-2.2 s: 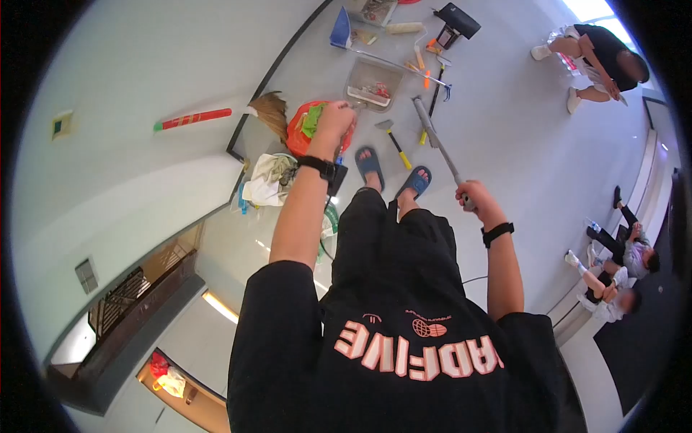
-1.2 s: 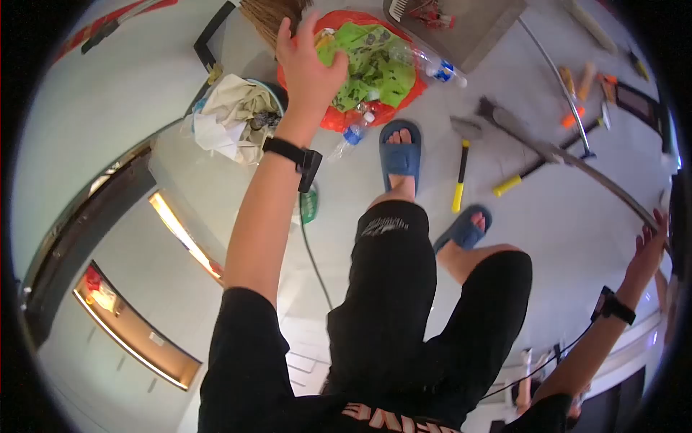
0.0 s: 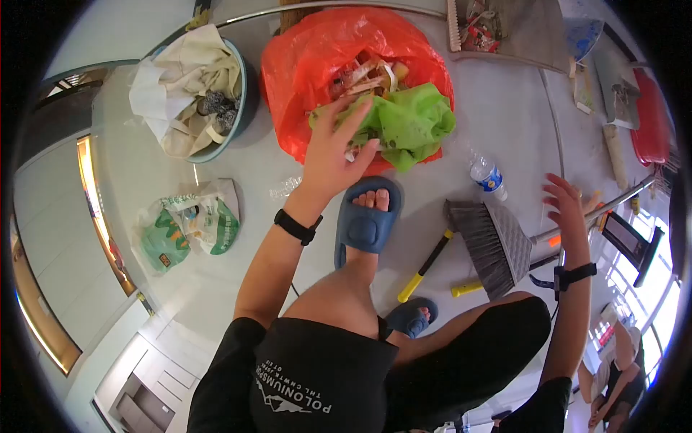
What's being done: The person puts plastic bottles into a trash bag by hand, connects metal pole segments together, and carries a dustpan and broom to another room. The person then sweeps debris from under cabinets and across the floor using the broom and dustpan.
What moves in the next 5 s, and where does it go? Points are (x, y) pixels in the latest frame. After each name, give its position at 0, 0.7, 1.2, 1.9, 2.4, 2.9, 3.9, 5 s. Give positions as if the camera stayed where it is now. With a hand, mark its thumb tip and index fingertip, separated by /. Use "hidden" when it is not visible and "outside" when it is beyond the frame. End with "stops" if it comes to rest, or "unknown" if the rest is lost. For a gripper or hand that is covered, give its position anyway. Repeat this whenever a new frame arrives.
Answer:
red plastic trash bag: (357, 89) (357, 89) (357, 89) (357, 89) (341, 98) (344, 104) (337, 107) (357, 90)
clear plastic bottle with blue label: (483, 171) (486, 129) (475, 128) (469, 114) (530, 98) (518, 81) hidden (317, 67)
clear plastic bottle with blue label: (288, 187) (323, 184) (416, 182) (424, 159) (452, 131) (441, 117) hidden (280, 134)
green patterned plastic wrapper: (398, 122) (377, 128) stops
left hand: (370, 139)/(371, 103) (311, 199)/(311, 173) (381, 175)/(408, 154) (400, 148)/(427, 125) (306, 134)/(294, 124) (284, 130)/(279, 126) (250, 195)/(245, 177) (235, 189)/(186, 173)
right hand: (551, 189)/(549, 175) (488, 183)/(497, 175) (472, 173)/(487, 168) (482, 167)/(468, 167) (521, 160)/(506, 148) (514, 141)/(502, 128) (362, 156)/(350, 123) (546, 139)/(534, 127)

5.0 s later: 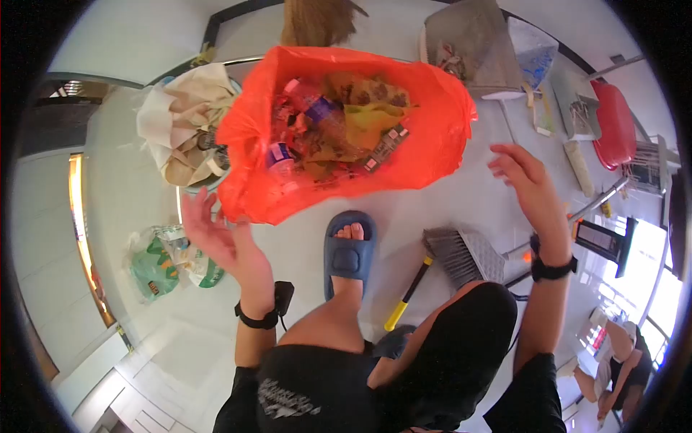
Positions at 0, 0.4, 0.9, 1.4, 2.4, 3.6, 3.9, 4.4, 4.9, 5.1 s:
grey long-handled dustpan: (471, 49) (471, 49) (471, 49) (475, 81) hidden (336, 180) (317, 169) (332, 127) (353, 111) (360, 117)
red plastic trash bag: (346, 130) (327, 102) stops
left hand: (239, 211)/(193, 192) (210, 211)/(188, 168) (216, 91)/(214, 69) (239, 77)/(237, 72) unknown
right hand: (506, 159)/(496, 151) (484, 319)/(481, 308) outside outside outside (219, 294)/(213, 301) (239, 277)/(230, 279) (231, 211)/(222, 212) (273, 172)/(258, 181) (286, 171)/(277, 185)

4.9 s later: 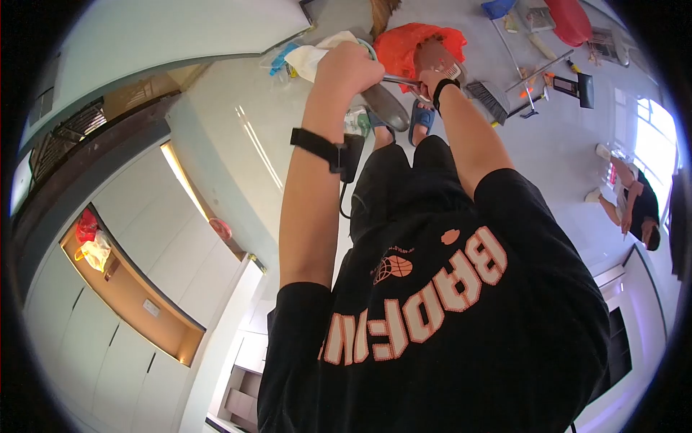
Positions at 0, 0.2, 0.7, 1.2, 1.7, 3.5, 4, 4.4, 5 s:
grey long-handled dustpan: (437, 61) (437, 61) (435, 55) (430, 59) (435, 54) (439, 59) (458, 56) (457, 59) (460, 53)
left hand: (371, 75)/(365, 72) (369, 83)/(362, 80) (350, 106)/(346, 91) (334, 153)/(333, 140) (336, 159)/(334, 145) (319, 162)/(321, 151) (330, 166)/(330, 156) (354, 173)/(348, 165) (347, 160)/(338, 144)
right hand: (419, 80)/(415, 83) (416, 80)/(416, 84) (412, 83)/(411, 85) (402, 87)/(399, 97) (404, 88)/(404, 97) (394, 98)/(397, 105) (403, 94)/(406, 102) (414, 107)/(431, 106) (415, 99)/(414, 109)

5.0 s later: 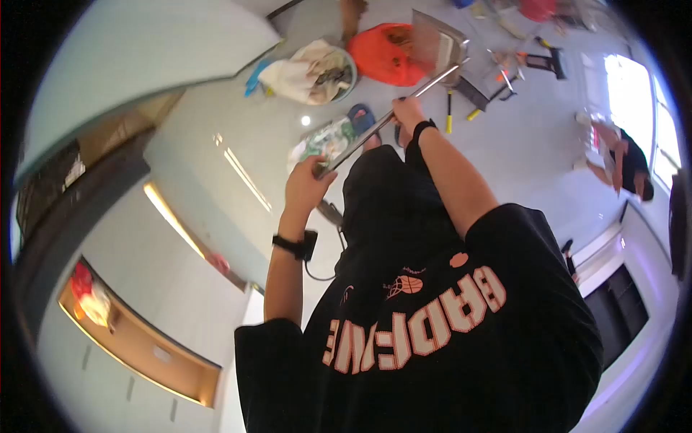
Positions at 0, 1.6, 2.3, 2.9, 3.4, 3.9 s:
grey long-handled dustpan: (439, 45) (462, 10) (475, 18) (482, 206) (360, 336) (366, 341)
grey broom with metal handle: (474, 91) (478, 86) (532, 69) (494, 141) (438, 197) (320, 270)
left hand: (337, 172)/(324, 156) outside (487, 70)/(480, 45) (465, 255)/(455, 237) (408, 342)/(389, 338) (397, 333)/(393, 328)
right hand: (398, 98)/(399, 109) (512, 75)/(513, 79) (575, 132)/(571, 125) (546, 116)/(527, 113) (448, 165)/(443, 163) (330, 248)/(332, 246)

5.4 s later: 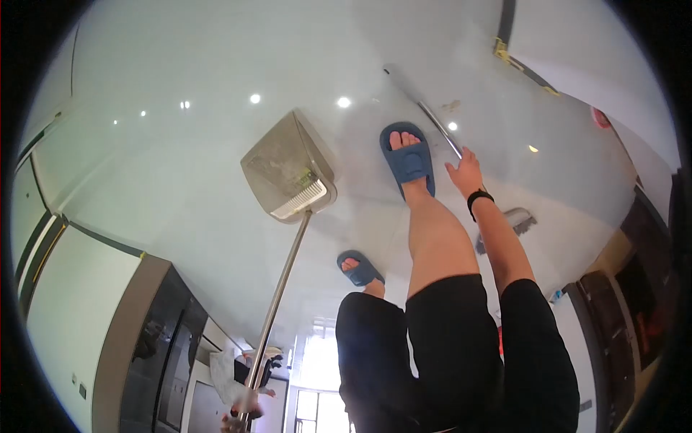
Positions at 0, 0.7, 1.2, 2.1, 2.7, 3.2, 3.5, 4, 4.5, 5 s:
grey long-handled dustpan: (288, 169) (245, 234) (222, 285) (145, 400) outside hidden outside outside hidden hidden
grey broom with metal handle: (508, 225) (511, 242) (526, 181) (670, 236) (611, 328) hidden hidden hidden hidden hidden
left hand: outside (251, 406)/(233, 391) (241, 385)/(222, 369) outside/(191, 430) outside outside outside outside/(107, 414) outside unknown
right hand: (458, 172)/(467, 162) (507, 268)/(508, 263) (526, 259)/(522, 248) (625, 302)/(624, 311) (568, 372)/(563, 379) (629, 381)/(625, 390) unknown

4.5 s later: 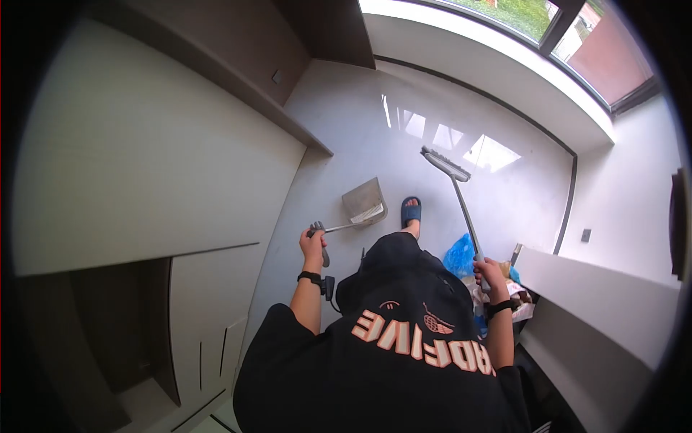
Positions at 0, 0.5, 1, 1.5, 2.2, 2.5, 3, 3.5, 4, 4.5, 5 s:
grey long-handled dustpan: (364, 202) (351, 201) (361, 190) (379, 206) (395, 200) (399, 198) (400, 213) (401, 218) (404, 199) (405, 207) (398, 201)
grey broom with metal handle: (446, 165) (439, 152) (436, 144) (468, 113) (498, 102) (475, 78) (465, 90) (476, 115) (451, 67) (454, 75) (456, 64)
left hand: (322, 231)/(317, 229) (315, 221)/(310, 221) (324, 240)/(316, 237) (336, 251)/(328, 246) (346, 269)/(337, 265) (349, 276)/(340, 273) (356, 287)/(348, 284) (357, 281)/(350, 277) (358, 285)/(350, 282) (359, 282)/(351, 279) (356, 274)/(347, 271)
right hand: (475, 264)/(475, 262) (471, 252)/(471, 252) (471, 218)/(473, 220) (494, 205)/(491, 204) (508, 162)/(512, 165) (489, 111)/(488, 113) (483, 155)/(479, 160) (501, 189)/(497, 183) (465, 105)/(460, 109) (486, 137)/(485, 143) (491, 143)/(490, 135)

